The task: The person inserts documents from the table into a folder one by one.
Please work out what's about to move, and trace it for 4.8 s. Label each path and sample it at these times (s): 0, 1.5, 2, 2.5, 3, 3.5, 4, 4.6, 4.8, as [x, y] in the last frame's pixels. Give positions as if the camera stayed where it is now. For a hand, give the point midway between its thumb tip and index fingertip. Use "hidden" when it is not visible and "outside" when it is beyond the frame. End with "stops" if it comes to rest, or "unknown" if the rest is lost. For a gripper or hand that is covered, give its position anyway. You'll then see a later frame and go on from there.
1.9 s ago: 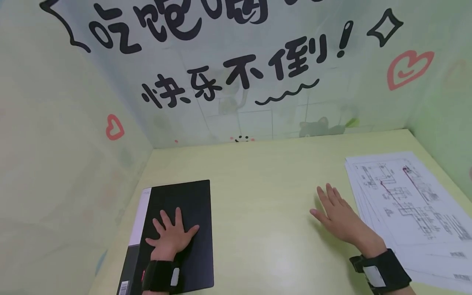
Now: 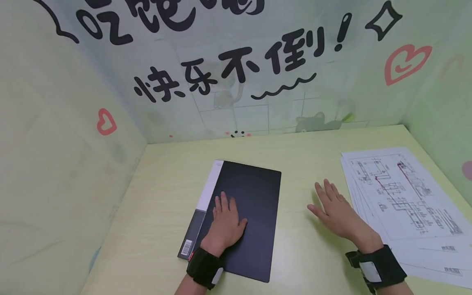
black clip folder: [235, 218] [272, 217] [283, 210] [282, 205] [271, 206] [266, 208] [258, 203] [251, 201] [250, 201]
left hand: [235, 206] [270, 243] [277, 232] [264, 216] [236, 205] [227, 206] [206, 197] [182, 191] [178, 187]
right hand: [306, 194] [312, 193] [321, 191] [303, 193] [291, 193] [286, 202] [290, 202] stops

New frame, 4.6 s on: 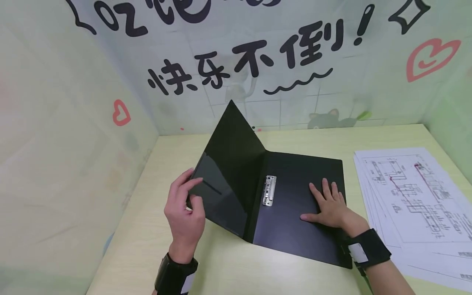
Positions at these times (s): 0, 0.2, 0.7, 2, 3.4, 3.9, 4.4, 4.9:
black clip folder: [262, 197] [260, 197] [259, 198] [270, 210] [279, 213] stops
left hand: [194, 184] [190, 181] [198, 184] [239, 204] [253, 216] stops

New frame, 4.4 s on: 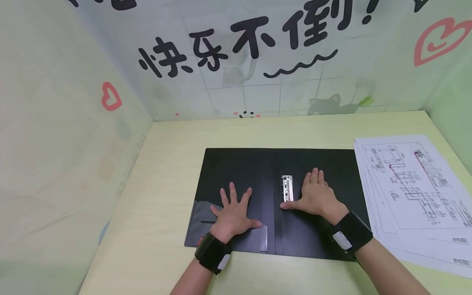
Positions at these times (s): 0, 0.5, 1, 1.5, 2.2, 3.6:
right hand: [291, 188] [291, 186] [288, 183] [285, 174] [281, 168] [313, 166]

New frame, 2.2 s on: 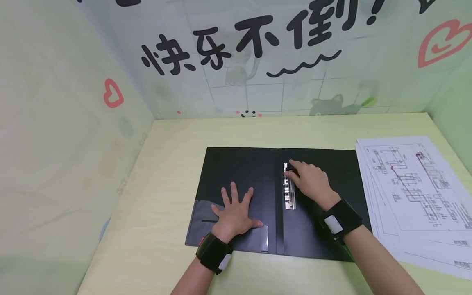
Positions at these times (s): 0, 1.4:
right hand: [283, 168] [315, 166]

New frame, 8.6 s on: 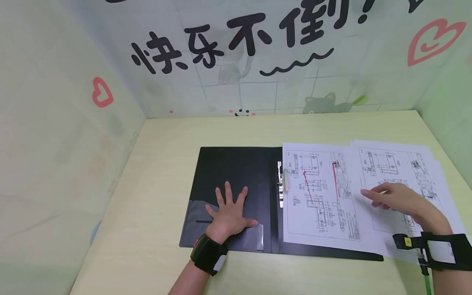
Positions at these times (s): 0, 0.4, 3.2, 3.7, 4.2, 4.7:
black-and-white technical drawing sheet: [404, 190] [404, 190] hidden hidden [386, 165] [367, 171]
right hand: [361, 193] [413, 197] unknown

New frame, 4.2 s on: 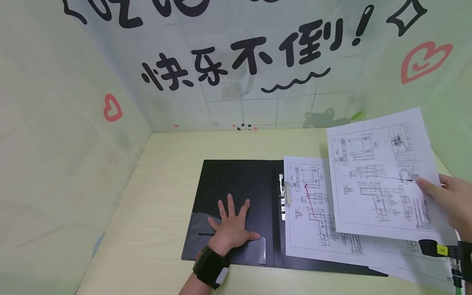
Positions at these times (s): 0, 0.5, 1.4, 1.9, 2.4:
black-and-white technical drawing sheet: [385, 176] [366, 182] [342, 192] [333, 198] [329, 204]
right hand: [409, 177] [391, 181] [360, 187] [349, 192] [344, 199]

